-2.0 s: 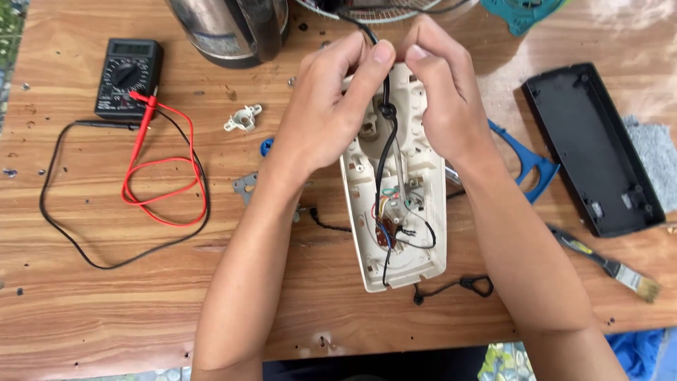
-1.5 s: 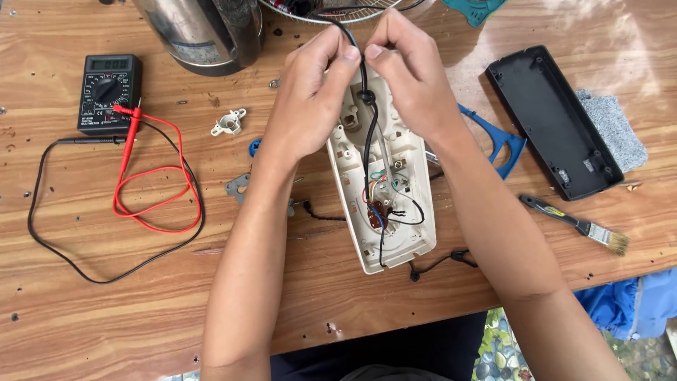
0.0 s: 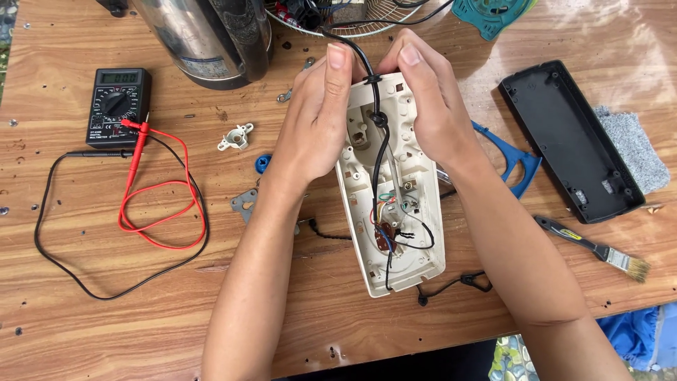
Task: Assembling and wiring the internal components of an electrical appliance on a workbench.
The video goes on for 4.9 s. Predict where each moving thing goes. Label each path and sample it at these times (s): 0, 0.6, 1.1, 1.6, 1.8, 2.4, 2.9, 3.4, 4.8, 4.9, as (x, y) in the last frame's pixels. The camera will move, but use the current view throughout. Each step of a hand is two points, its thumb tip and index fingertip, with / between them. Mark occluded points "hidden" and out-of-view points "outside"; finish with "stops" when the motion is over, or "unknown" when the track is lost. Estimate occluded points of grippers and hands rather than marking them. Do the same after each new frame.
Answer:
cream plastic appliance housing: (389, 188) (389, 188) (378, 178) (389, 176) (383, 169) stops
black pull cord with loop handle: (450, 285) (450, 285) (450, 285) (450, 285) (450, 285) (450, 285) (451, 291) (416, 371) (456, 359) (456, 355)
left hand: (338, 50)/(339, 95) (350, 50)/(344, 94) (379, 73)/(353, 97) (381, 69)/(353, 96) (376, 68)/(354, 97) (340, 72)/(324, 74) (344, 80)/(317, 97) (339, 234)/(300, 189) outside outside
right hand: (406, 45)/(387, 83) (401, 53)/(388, 82) (409, 60)/(383, 77) (444, 62)/(447, 105) (553, 157)/(509, 144) (474, 286)/(478, 257) (477, 291)/(480, 284) outside (487, 355)/(468, 333) (457, 328)/(435, 305)

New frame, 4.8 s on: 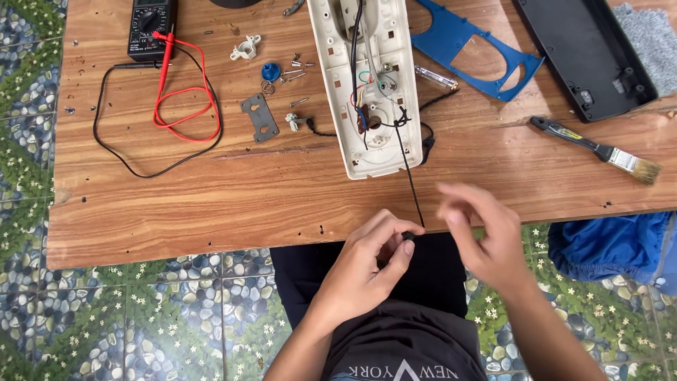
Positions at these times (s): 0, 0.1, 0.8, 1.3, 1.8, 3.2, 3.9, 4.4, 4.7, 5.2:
black pull cord with loop handle: (420, 217) (419, 212) (387, 164) (390, 151) (387, 149) (389, 145) (392, 143) (374, 142) (374, 142) (375, 165)
left hand: (412, 243)/(423, 236) (414, 239)/(421, 234) (391, 199)/(388, 189) (399, 191)/(390, 171) (409, 193)/(399, 171) (403, 196)/(384, 196) (409, 194)/(399, 169) (387, 206)/(377, 166) (330, 215)/(316, 186) (338, 214)/(333, 197)
right hand: (449, 215)/(433, 195) (425, 195)/(407, 176) (415, 161)/(415, 157) (414, 162)/(414, 157) (409, 172)/(407, 156) (418, 168)/(413, 159) (423, 165)/(415, 159) (419, 163)/(416, 160) (421, 163)/(417, 162) (445, 156)/(443, 156)

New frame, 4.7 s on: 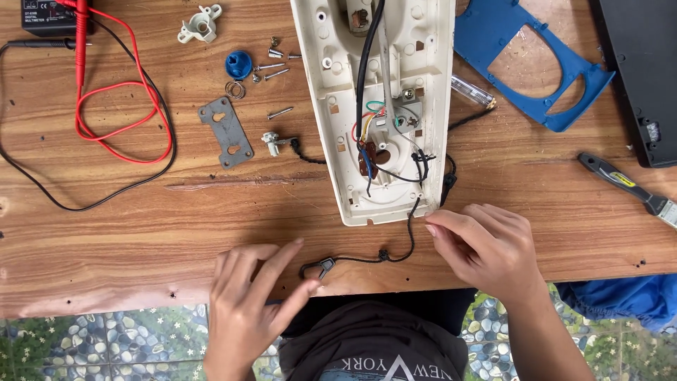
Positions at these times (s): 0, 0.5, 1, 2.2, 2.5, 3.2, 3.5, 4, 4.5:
black pull cord with loop handle: (379, 258) (384, 259) (429, 262) (436, 264) stops
black pull cord with metal ratchet: (295, 146) (295, 146) (295, 146) (295, 146) (296, 146) (297, 144) (297, 145) (249, 167) (239, 163)
left hand: (319, 282)/(301, 245) (329, 281)/(323, 258) (387, 269)/(372, 244) (390, 278)/(364, 241) (388, 275)/(363, 244) (305, 254)/(316, 233) (281, 205)/(307, 168) (203, 194)/(207, 193) (270, 193)/(284, 189)
right hand: (436, 218)/(433, 218) (467, 209)/(466, 211) (469, 208)/(467, 211) (452, 190)/(451, 180) (462, 186)/(466, 177) (456, 164)/(460, 164) (446, 124)/(426, 113) (475, 146)/(467, 137) (491, 154)/(483, 149)

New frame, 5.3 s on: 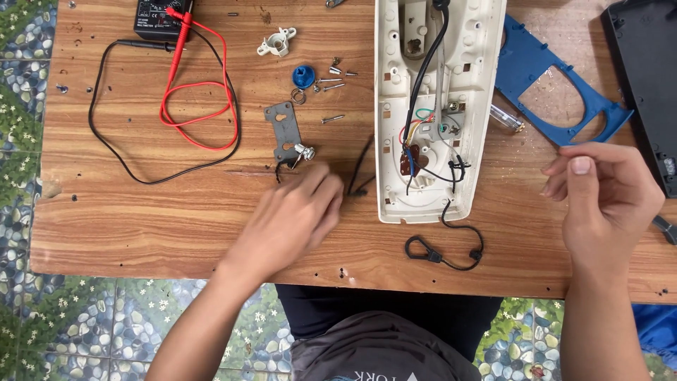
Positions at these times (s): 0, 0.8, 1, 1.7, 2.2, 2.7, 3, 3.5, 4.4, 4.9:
cream plastic appliance housing: (432, 104) (432, 104) (432, 104) (432, 104) (432, 104) (432, 104) (432, 104) (432, 104) (435, 89) (449, 90)
black pull cord with metal ratchet: (284, 166) (272, 174) (270, 175) stops
brown wired switch board: (409, 161) (409, 161) (409, 161) (409, 157) (391, 153) hidden hidden hidden (390, 163) (390, 163)
left hand: (335, 200)/(328, 203) (337, 243)/(346, 217) (351, 231)/(349, 205) (404, 173)/(391, 176) (387, 153)/(382, 157) (390, 126)/(385, 140) (386, 148)/(380, 153) (392, 131)/(397, 139) (409, 222)/(366, 157) (403, 214)/(385, 159)
right hand: (581, 153)/(567, 153) (543, 169)/(536, 167) (526, 175)/(522, 170) (476, 190)/(489, 159) (478, 190)/(485, 161) (475, 187)/(481, 157) (474, 188)/(481, 157) (474, 189)/(480, 157) (466, 193)/(473, 160) (481, 185)/(482, 160)

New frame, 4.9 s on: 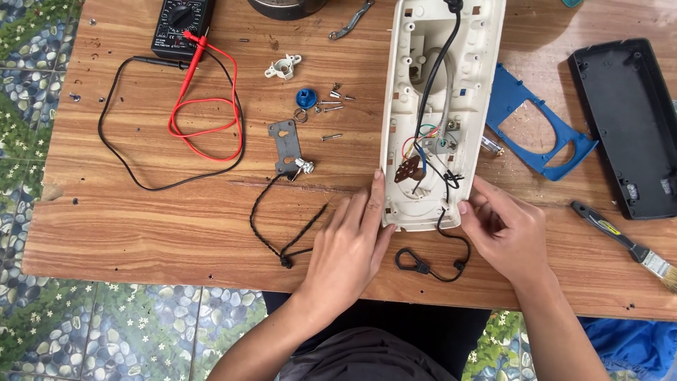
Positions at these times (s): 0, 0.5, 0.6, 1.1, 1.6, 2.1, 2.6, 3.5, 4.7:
cream plastic appliance housing: (436, 114) (453, 119) (450, 118) (424, 109) (412, 105) stops
black pull cord with metal ratchet: (264, 190) (264, 190) (264, 190) (264, 190) (264, 190) (264, 190) (264, 190) (264, 190) (258, 230)
small white plastic bracket: (282, 68) (282, 68) (282, 68) (282, 68) (282, 68) (287, 67) (276, 64) (329, 113) (436, 220)
left hand: (394, 225)/(378, 173) (395, 232)/(396, 182) (390, 232)/(392, 181) (368, 217)/(364, 172) (302, 148)/(318, 132) (279, 86)/(277, 70) (277, 77)/(263, 71) (331, 141)/(311, 105) (290, 160)/(291, 157)
right hand: (465, 201)/(465, 178) (478, 206)/(490, 200) (476, 205)/(487, 198) (454, 207)/(458, 175) (455, 202)/(456, 174) (471, 201)/(468, 178) (473, 200)/(470, 179) (318, 124)/(319, 111) (440, 229)/(451, 212)

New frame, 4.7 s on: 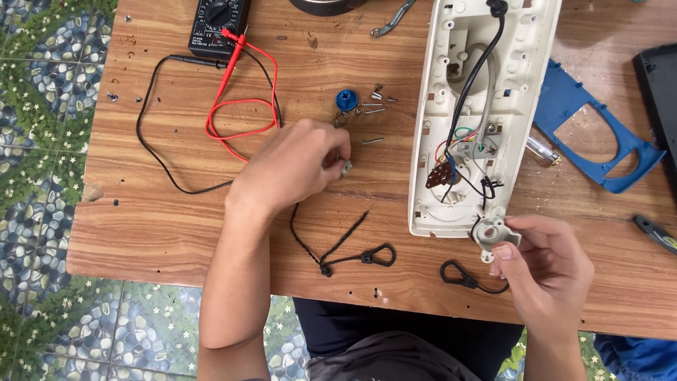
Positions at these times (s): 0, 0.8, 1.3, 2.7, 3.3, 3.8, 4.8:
black pull cord with metal ratchet: (298, 235) (302, 239) (337, 239) (382, 238) (378, 226) (387, 229) (396, 232)
small white plastic bracket: (493, 234) (464, 235) (454, 230) (443, 259) (450, 277) (453, 274) (456, 269)
small metal coil spring: (341, 120) (341, 120) (341, 120) (341, 120) (339, 117) (400, 197) (419, 241)
left hand: (337, 167)/(338, 162) (349, 186)/(348, 168) (370, 206)/(382, 201) (402, 259)/(401, 247) (342, 120)/(333, 105) (396, 199)/(404, 186) (422, 245)/(415, 231)
right hand: (500, 245)/(511, 226) (471, 244)/(474, 226) (454, 244)/(461, 218) (411, 252)/(407, 247) (415, 271)/(421, 257) (416, 266)/(420, 255) (416, 260)/(425, 251)

